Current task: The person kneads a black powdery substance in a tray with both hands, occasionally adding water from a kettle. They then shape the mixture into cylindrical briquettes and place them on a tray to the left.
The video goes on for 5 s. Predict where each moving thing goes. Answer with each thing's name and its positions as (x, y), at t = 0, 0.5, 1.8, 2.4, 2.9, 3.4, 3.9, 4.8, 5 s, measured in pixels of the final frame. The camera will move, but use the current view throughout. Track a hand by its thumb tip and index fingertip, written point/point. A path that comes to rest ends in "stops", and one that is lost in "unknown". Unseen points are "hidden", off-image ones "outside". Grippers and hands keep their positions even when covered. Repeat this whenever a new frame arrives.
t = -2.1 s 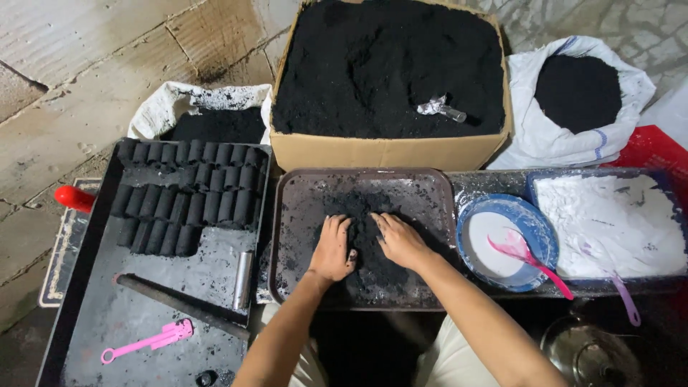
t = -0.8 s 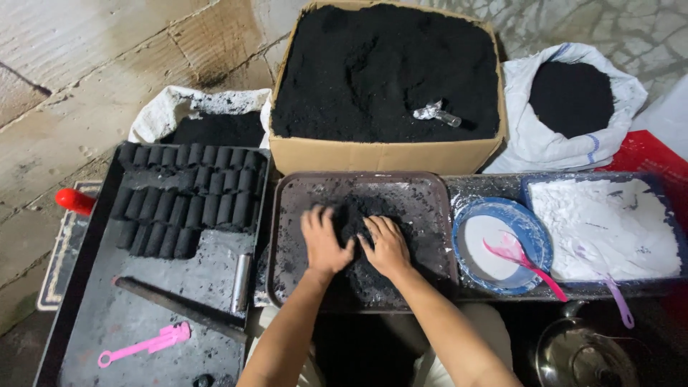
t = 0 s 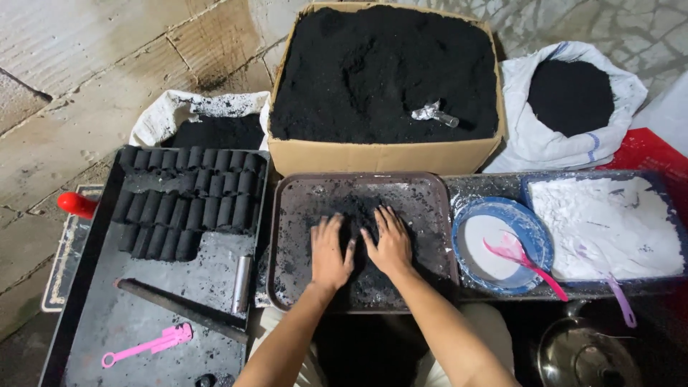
left hand: (354, 241)/(343, 219) (359, 261)/(330, 224) (357, 259)/(355, 223) (348, 220)/(346, 206) (357, 233)/(352, 224) (340, 221)/(337, 214) (350, 241)/(338, 223) (349, 276)/(325, 240) (347, 274)/(323, 239)
right hand: (361, 231)/(375, 212) (377, 252)/(407, 216) (354, 241)/(361, 218) (365, 250)/(364, 215) (361, 232)/(365, 216) (370, 219)/(373, 216) (378, 236)/(379, 214) (393, 253)/(400, 240) (400, 250)/(404, 241)

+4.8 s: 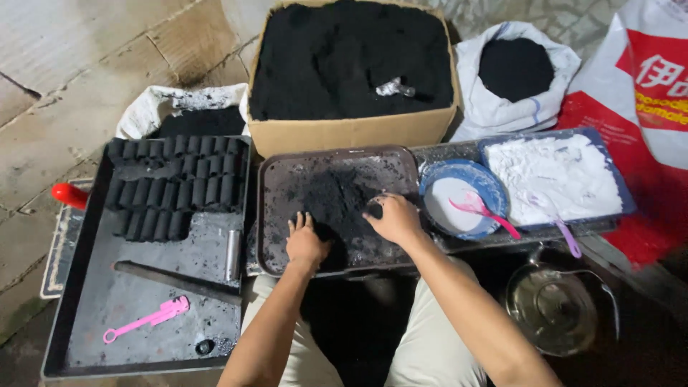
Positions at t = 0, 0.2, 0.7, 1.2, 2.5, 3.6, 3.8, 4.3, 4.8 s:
steel kettle with black handle: (550, 307) (550, 307) (550, 307) (550, 307) (540, 305) (596, 352) (556, 313) (441, 259) (429, 240)
left hand: (332, 244)/(308, 214) (330, 243)/(306, 214) (328, 250)/(307, 215) (320, 248)/(302, 214) (315, 244)/(297, 212) (327, 248)/(301, 212) stops
right hand: (368, 213)/(373, 203) (374, 211)/(377, 205) (361, 218)/(365, 207) (501, 224)/(502, 218) (590, 296)/(591, 302) outside (654, 315)/(668, 304) (458, 222)/(459, 207) (405, 190)/(424, 204)

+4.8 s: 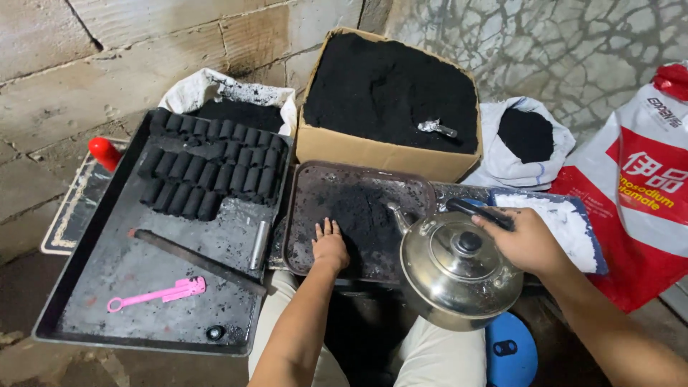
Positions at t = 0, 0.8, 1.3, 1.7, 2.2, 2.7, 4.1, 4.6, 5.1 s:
steel kettle with black handle: (461, 266) (456, 260) (459, 253) (460, 254) (453, 251) (461, 246) (468, 264) (492, 258) (537, 283)
right hand: (471, 217)/(481, 232) (458, 209)/(475, 230) (454, 203)/(469, 212) (453, 197)/(465, 200) (440, 195)/(460, 206) (455, 188)/(469, 195) (465, 209)/(478, 217) (513, 209)/(514, 212) (592, 254)/(588, 252)

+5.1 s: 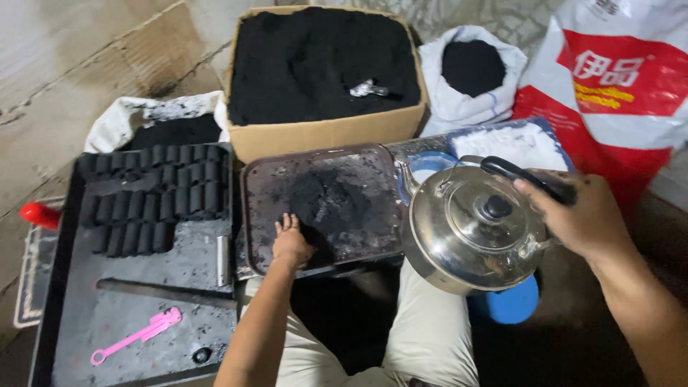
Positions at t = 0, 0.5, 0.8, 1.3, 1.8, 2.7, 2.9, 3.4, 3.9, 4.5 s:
steel kettle with black handle: (476, 229) (578, 283) (597, 315) (549, 310) (533, 288) (524, 280) (523, 282) (517, 277) stops
left hand: (316, 249)/(293, 215) (312, 250)/(288, 215) (308, 247)/(288, 213) (303, 253)/(284, 215) (298, 252)/(282, 217) (304, 251)/(284, 215) (303, 249)/(285, 214) (307, 251)/(288, 217) (317, 211)/(297, 192) (315, 179)/(304, 169)
right hand: (521, 185)/(520, 183) (646, 262)/(656, 252) (658, 305)/(667, 303) (579, 294)/(590, 302) (557, 272)/(568, 282) (555, 270)/(561, 278) (566, 268)/(574, 276) (551, 248)/(567, 253) (340, 236)/(351, 184) (322, 193)/(324, 173)

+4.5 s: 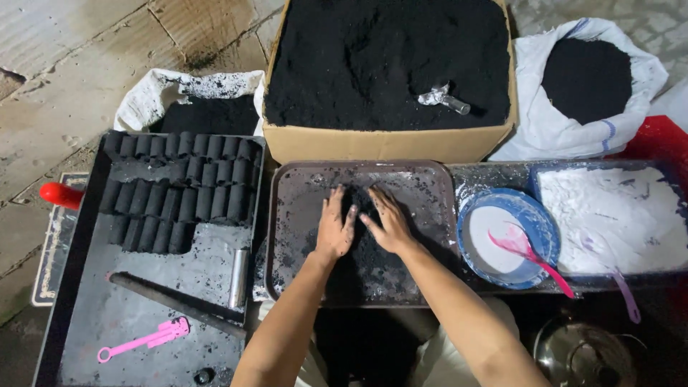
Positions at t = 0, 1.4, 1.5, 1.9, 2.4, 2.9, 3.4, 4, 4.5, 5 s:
black charcoal mixture: (360, 224) (355, 225) (355, 225) (355, 229) (361, 234) (359, 231) (363, 227) (360, 239) (360, 240) (359, 232)
left hand: (355, 205)/(344, 187) (339, 226)/(340, 211) (337, 222)/(332, 205) (343, 207)/(344, 190) (340, 245)/(327, 212) (349, 227)/(356, 217) (357, 220)/(357, 227) (364, 277)/(356, 221) (346, 257)/(353, 220) (343, 244)/(349, 220)
right hand: (361, 216)/(367, 191) (363, 246)/(364, 215) (363, 223)/(368, 204) (346, 213)/(346, 213) (374, 268)/(397, 215) (360, 238)/(366, 210) (363, 219)/(367, 225) (363, 288)/(364, 227) (372, 260)/(362, 221) (372, 242)/(364, 218)

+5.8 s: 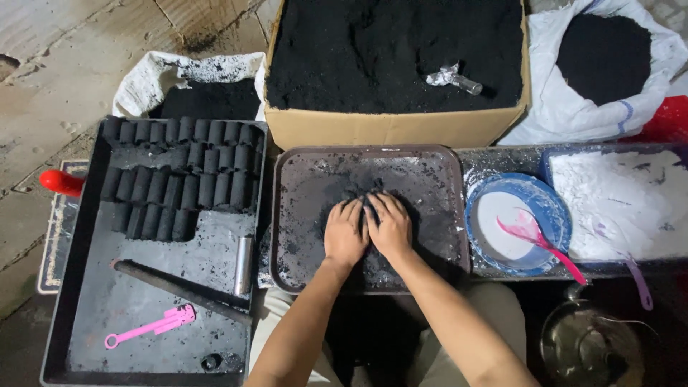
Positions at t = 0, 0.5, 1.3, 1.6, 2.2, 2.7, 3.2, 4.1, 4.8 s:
left hand: (366, 221)/(362, 202) (363, 210)/(359, 221) (355, 212)/(352, 198) (364, 218)/(361, 203) (365, 225)/(364, 206) (362, 222)/(360, 208) (358, 217)/(356, 204) (363, 226)/(354, 194) (351, 238)/(355, 208)
right hand: (365, 207)/(369, 196) (371, 200)/(379, 214) (386, 207)/(386, 195) (381, 218)/(374, 199) (375, 241)/(366, 211) (375, 230)/(364, 212) (380, 221)/(379, 204) (365, 249)/(374, 198) (372, 234)/(365, 205)

